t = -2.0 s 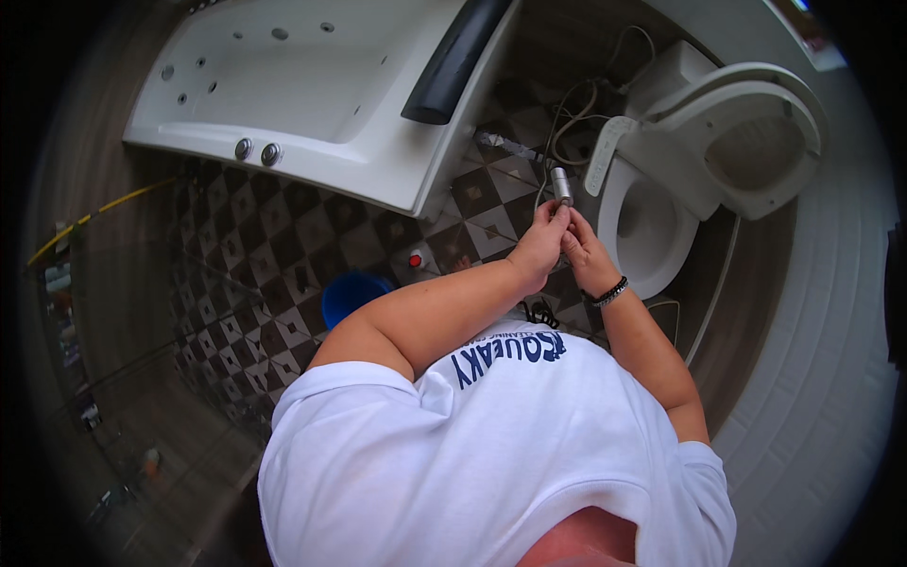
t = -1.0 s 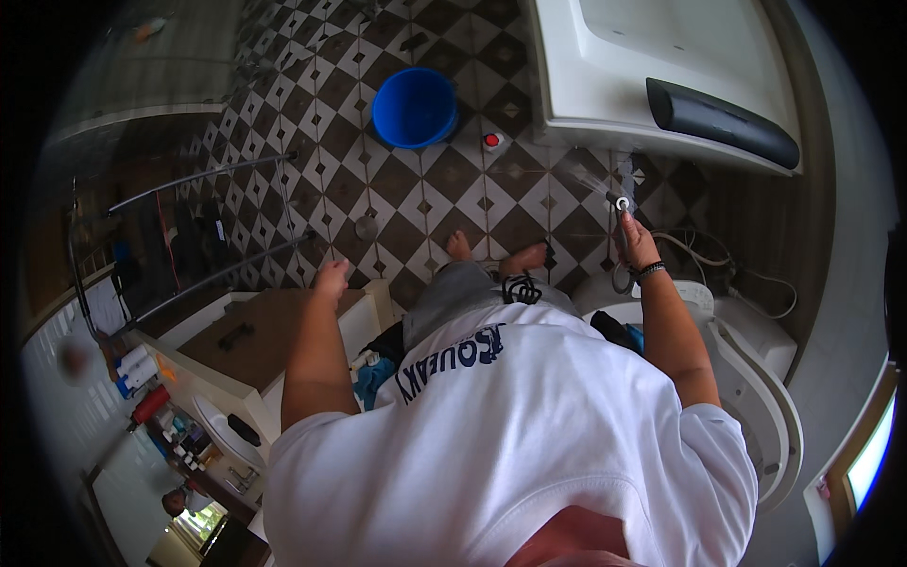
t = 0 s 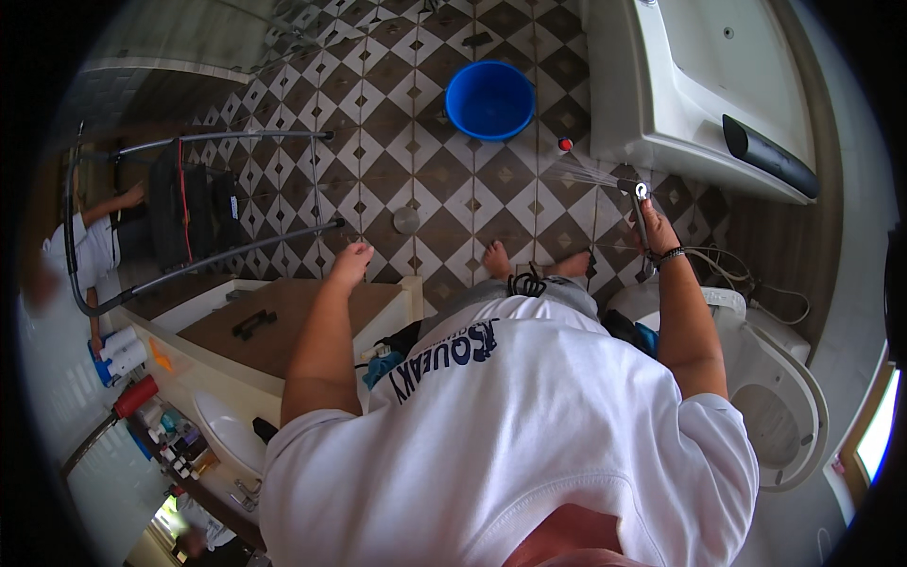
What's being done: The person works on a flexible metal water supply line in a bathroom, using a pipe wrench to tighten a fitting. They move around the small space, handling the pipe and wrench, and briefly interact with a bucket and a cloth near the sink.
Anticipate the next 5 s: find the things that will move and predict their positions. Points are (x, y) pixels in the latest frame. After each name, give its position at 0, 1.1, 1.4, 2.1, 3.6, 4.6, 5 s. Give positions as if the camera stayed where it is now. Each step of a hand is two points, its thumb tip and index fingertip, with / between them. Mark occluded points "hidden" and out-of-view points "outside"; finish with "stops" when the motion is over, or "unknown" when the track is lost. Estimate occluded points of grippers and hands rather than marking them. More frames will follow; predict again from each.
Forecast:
chrome handheld bidet sprayer with hose: (639, 204) (664, 180) (606, 197) (622, 202) (794, 331) (766, 203) (731, 189)
left hand: (373, 247)/(367, 247) (377, 230)/(370, 226) (381, 235)/(373, 230) (377, 233)/(370, 230) (567, 119)/(541, 106) (755, 189)/(756, 164) (700, 180)/(714, 143)
right hand: (644, 197)/(630, 221) (670, 185)/(656, 195) (605, 203)/(619, 212) (618, 215)/(625, 217) (799, 311)/(795, 318) (766, 216)/(763, 208) (739, 194)/(737, 183)

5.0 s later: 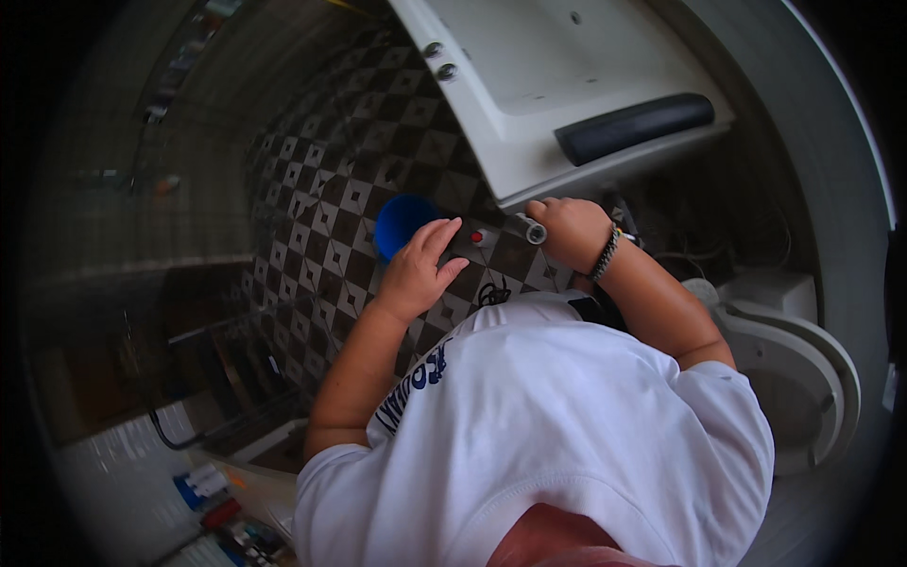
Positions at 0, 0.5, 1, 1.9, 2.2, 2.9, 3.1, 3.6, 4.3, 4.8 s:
chrome handheld bidet sprayer with hose: (533, 231) (505, 225) (456, 206) (784, 249) (816, 285) (806, 270) (799, 269) (802, 287) hidden hidden
left hand: (464, 261)/(458, 219) (358, 385)/(349, 373) (372, 420)/(363, 414) (370, 350)/(362, 342) (371, 325)/(361, 316) (338, 307)/(323, 302) (334, 296)/(320, 291) (333, 334)/(321, 330) (378, 389)/(368, 389) (356, 449)/(354, 448)
right hand: (546, 229)/(540, 219) (495, 246)/(497, 231) (457, 228)/(454, 217) (766, 232)/(774, 232) (803, 262)/(811, 270) (799, 252)/(805, 259) (794, 254)/(804, 261) (785, 281)/(792, 286) (627, 220)/(626, 217) (463, 208)/(469, 206)

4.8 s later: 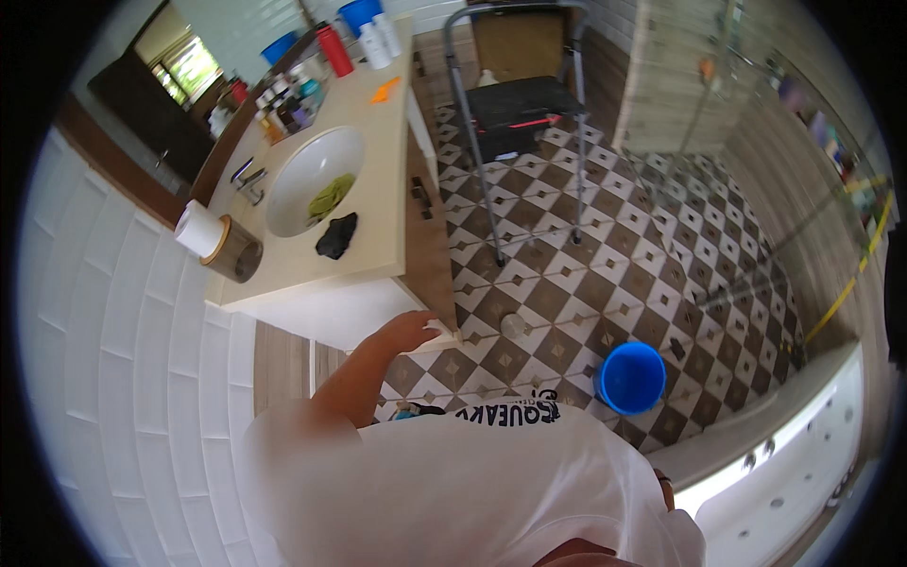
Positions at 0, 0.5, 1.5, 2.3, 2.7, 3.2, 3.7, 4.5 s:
orange plastic scraper: (383, 92) (383, 92) (383, 92) (383, 92) (383, 92) (383, 99) (391, 110) (403, 105)
green cloth: (330, 196) (330, 196) (337, 204) (342, 179) stops
crumpled black glove: hidden (332, 217) (332, 217) (332, 217) (344, 229) (351, 220) (358, 188) (358, 188)
left hand: (438, 334)/(433, 320) (456, 255)/(451, 244) (346, 202)/(343, 192) (323, 190)/(313, 194) (341, 251)/(341, 251) (354, 241)/(362, 241) (365, 205)/(373, 209) (373, 217)/(374, 216)
right hand: (645, 454)/(644, 455) (686, 336)/(688, 343) (520, 134)/(521, 132) (505, 126)/(505, 124) (448, 113)/(445, 116) (396, 99)/(385, 97) (409, 112)/(398, 109) (424, 107)/(411, 102)

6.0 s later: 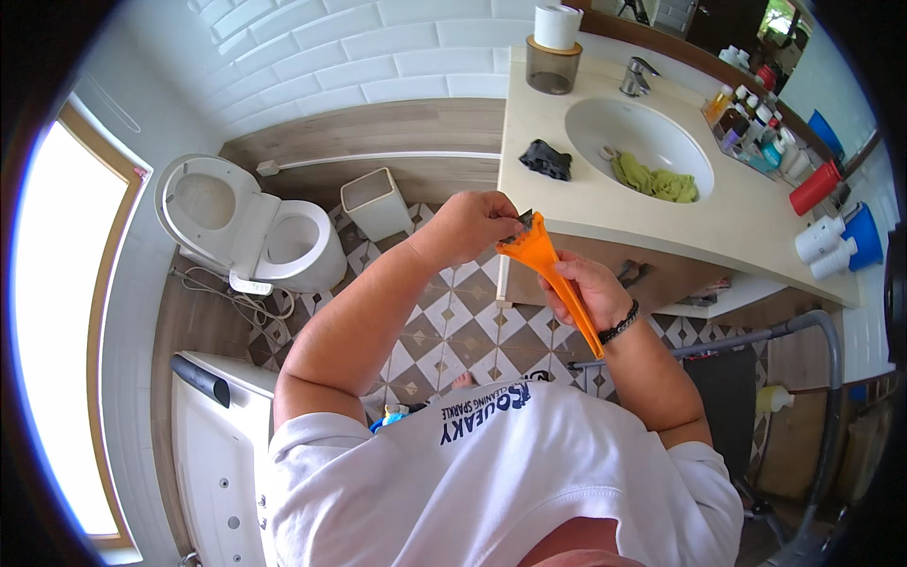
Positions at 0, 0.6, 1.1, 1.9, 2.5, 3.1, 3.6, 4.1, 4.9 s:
orange plastic scraper: (546, 265) (479, 208) (631, 165) (637, 152) (638, 160) (632, 145) (640, 151) (649, 153) (376, 177)
left hand: (517, 227)/(512, 227) (452, 173)/(450, 173) (608, 101)/(601, 99) (662, 59)/(661, 65) (627, 141)/(623, 139) (628, 125)/(622, 123) (643, 80)/(643, 65) (592, 125)/(597, 104) (337, 486)/(332, 485)
right hand: (562, 260)/(546, 267) (488, 206)/(477, 213) (637, 165)/(627, 160) (642, 148)/(634, 147) (641, 155)/(634, 155) (629, 135)/(624, 137) (651, 155)/(645, 149) (659, 161)/(649, 143) (383, 182)/(368, 161)

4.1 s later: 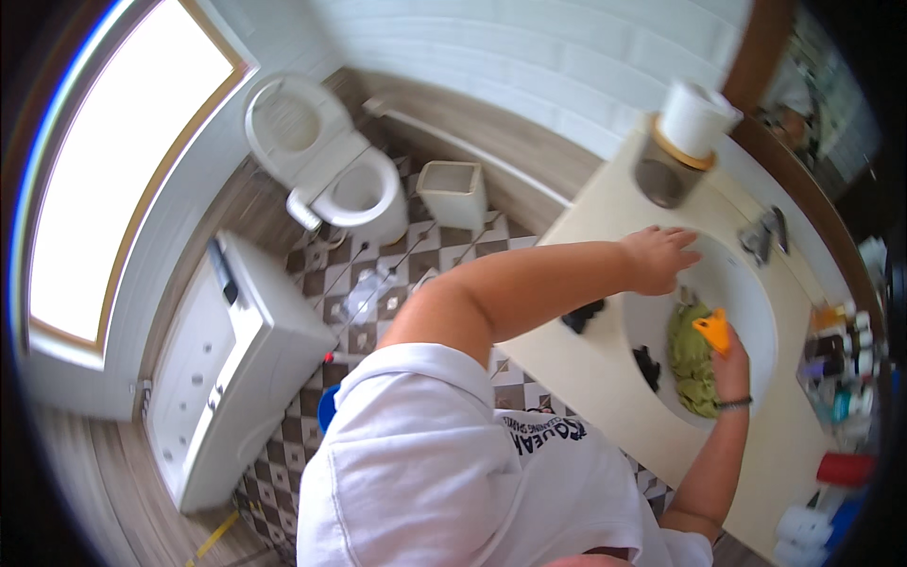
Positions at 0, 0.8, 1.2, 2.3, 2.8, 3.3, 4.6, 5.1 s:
chrome handheld bidet sprayer with hose: hidden hidden hidden hidden hidden (240, 235) (229, 290) (226, 288)
orange plastic scraper: (714, 332) (386, 212) (362, 161) (333, 145) (329, 139) (302, 149) (222, 281) (221, 280)
left hand: (661, 275)/(686, 249) (269, 425)/(267, 421) (260, 369)/(260, 367) (252, 171)/(254, 168) (242, 169)/(245, 169) (243, 236)/(244, 237) (236, 294)/(229, 289) (232, 292)/(226, 288)
right hand: (717, 349)/(722, 319) (393, 223)/(388, 193) (366, 168)/(361, 147) (331, 145)/(335, 135) (328, 138)/(329, 132) (307, 147)/(301, 143) (229, 278)/(219, 275) (228, 279)/(218, 273)

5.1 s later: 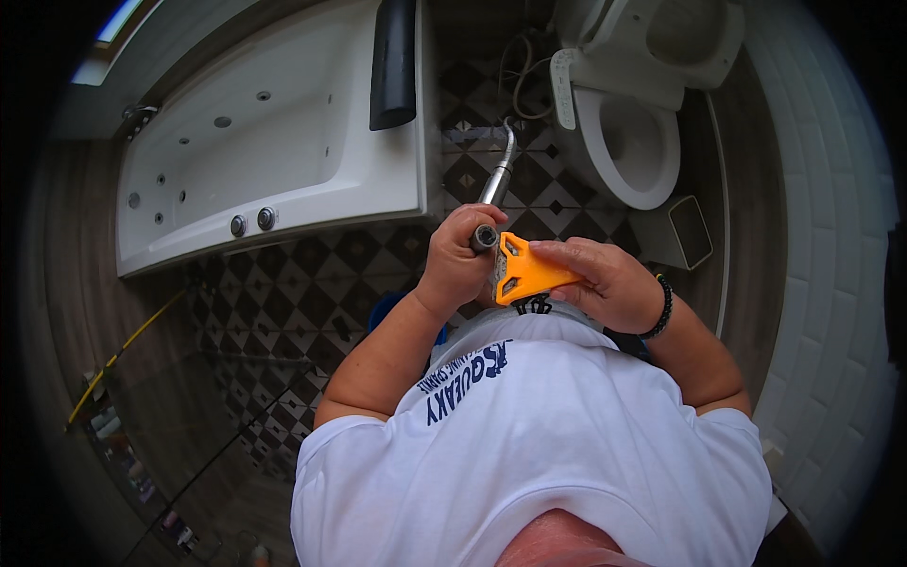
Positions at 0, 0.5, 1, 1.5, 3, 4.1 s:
chrome handheld bidet sprayer with hose: (486, 227) (494, 225) (492, 225) (489, 226) (480, 217) (544, 249)
orange plastic scraper: (529, 269) (528, 267) (524, 262) (526, 266) (541, 260) (669, 355)
left hand: (493, 245)/(493, 237) (522, 247)/(505, 232) (525, 246)/(503, 228) (513, 238)/(497, 225) (502, 233)/(492, 222) (548, 255)/(567, 216)
right hand: (553, 296)/(534, 247) (551, 299)/(540, 245) (548, 293)/(538, 242) (547, 294)/(536, 245) (561, 291)/(556, 239) (662, 373)/(688, 350)

